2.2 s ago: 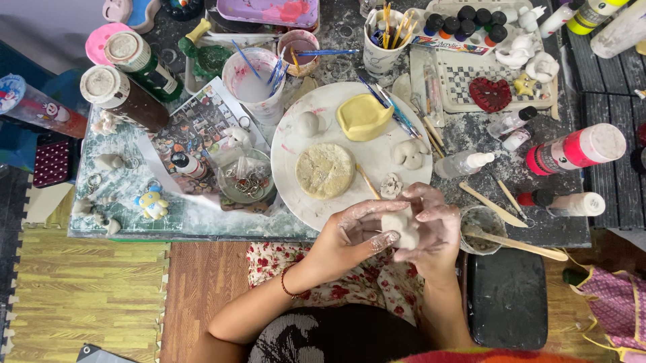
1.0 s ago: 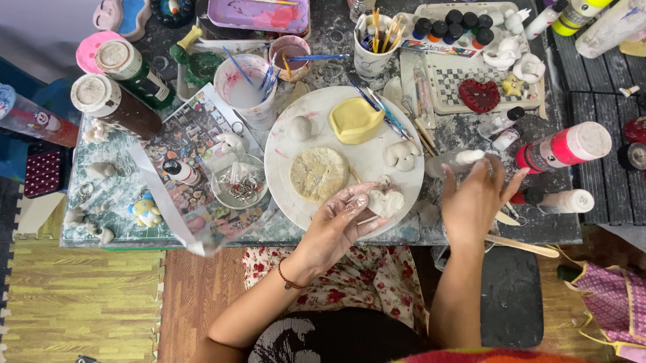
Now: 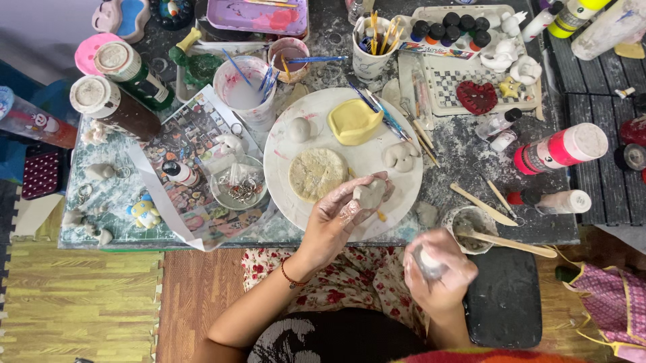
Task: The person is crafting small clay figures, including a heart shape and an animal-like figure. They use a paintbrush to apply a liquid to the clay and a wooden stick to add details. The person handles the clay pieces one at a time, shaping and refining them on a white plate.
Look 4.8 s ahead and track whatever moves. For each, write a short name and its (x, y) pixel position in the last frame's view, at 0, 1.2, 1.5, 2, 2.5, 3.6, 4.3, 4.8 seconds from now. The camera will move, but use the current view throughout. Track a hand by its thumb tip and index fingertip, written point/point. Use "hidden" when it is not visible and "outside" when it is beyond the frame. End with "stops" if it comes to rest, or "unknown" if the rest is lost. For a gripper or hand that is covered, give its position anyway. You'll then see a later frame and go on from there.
gray clay heart: (369, 194) (354, 201) (356, 206) (356, 207) (321, 179) (270, 162) (298, 94) (329, 78)
small clear spray bottle: (430, 263) (434, 275) (416, 275) (415, 273) (485, 183) (497, 178) stops
blue-handled paintbrush: (389, 118) (389, 118) (389, 118) (389, 118) (389, 118) (381, 112) (415, 149) hidden
left hand: (358, 207)/(369, 180) (324, 171)/(351, 194) (333, 167)/(384, 156) (340, 169)/(388, 156) (301, 147)/(334, 114) (255, 140)/(267, 97) (269, 46)/outside (307, 13)/outside
right hand: (407, 252)/(436, 244) (407, 279)/(448, 267) (400, 265)/(412, 258) (392, 271)/(415, 253) (477, 175)/(534, 163) (390, 130)/(399, 122) (451, 55)/(463, 48) (487, 167)/(540, 142)

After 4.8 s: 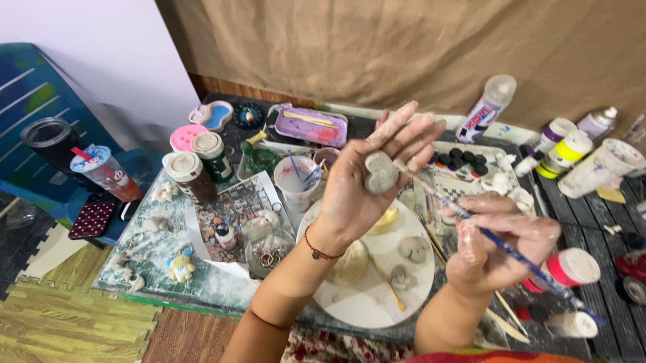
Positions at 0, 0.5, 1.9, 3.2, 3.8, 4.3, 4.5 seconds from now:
gray clay heart: (381, 172) (373, 167) (377, 164) (372, 159) (366, 162) (361, 165) (355, 162)
blue-handled paintbrush: (500, 243) (486, 253) (468, 259) (486, 262) (449, 266) (431, 258) (424, 261)
left hand: (377, 141)/(416, 105) (367, 134)/(402, 101) (358, 125)/(404, 105) (353, 126)/(389, 82) (369, 137)/(379, 82) (367, 137)/(372, 85) (353, 131)/(367, 84)
right hand: (473, 230)/(504, 222) (460, 226)/(459, 219) (442, 220)/(444, 224) (467, 229)/(478, 225) (437, 236)/(444, 242) (417, 230)/(420, 240) (408, 246)/(415, 246)

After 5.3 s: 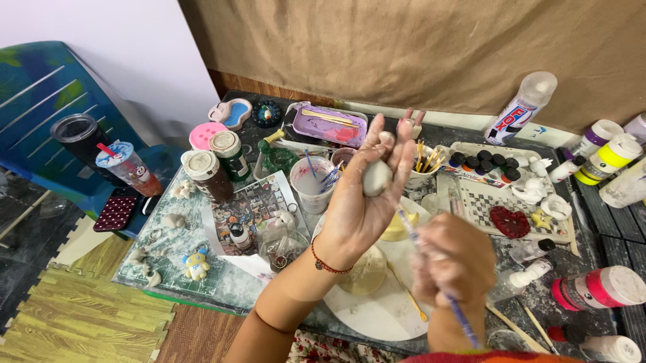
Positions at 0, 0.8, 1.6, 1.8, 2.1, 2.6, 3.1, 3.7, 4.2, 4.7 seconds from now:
gray clay heart: (376, 178) (375, 176) (450, 175) (440, 183) (444, 180) (438, 181) (437, 185) (440, 191) stops
blue-handled paintbrush: (439, 279) (510, 256) (517, 189) (508, 192) (547, 202) (585, 248) (569, 255) (575, 229) (575, 229) (583, 231)
left hand: (378, 149)/(381, 117) (354, 133)/(385, 112) (450, 210)/(439, 136) (443, 200)/(444, 157) (445, 197)/(446, 177) (426, 194)/(444, 156) (424, 195)/(451, 163) (428, 207)/(452, 172) (431, 208)/(455, 175) (441, 208)/(455, 177)
right hand: (421, 242)/(433, 256) (485, 224)/(498, 211) (475, 180)/(504, 194) (470, 195)/(499, 200) (532, 218)/(525, 188) (576, 248)/(590, 236) (550, 240)/(556, 228) (587, 226)/(622, 207) (588, 222)/(628, 209) (571, 220)/outside

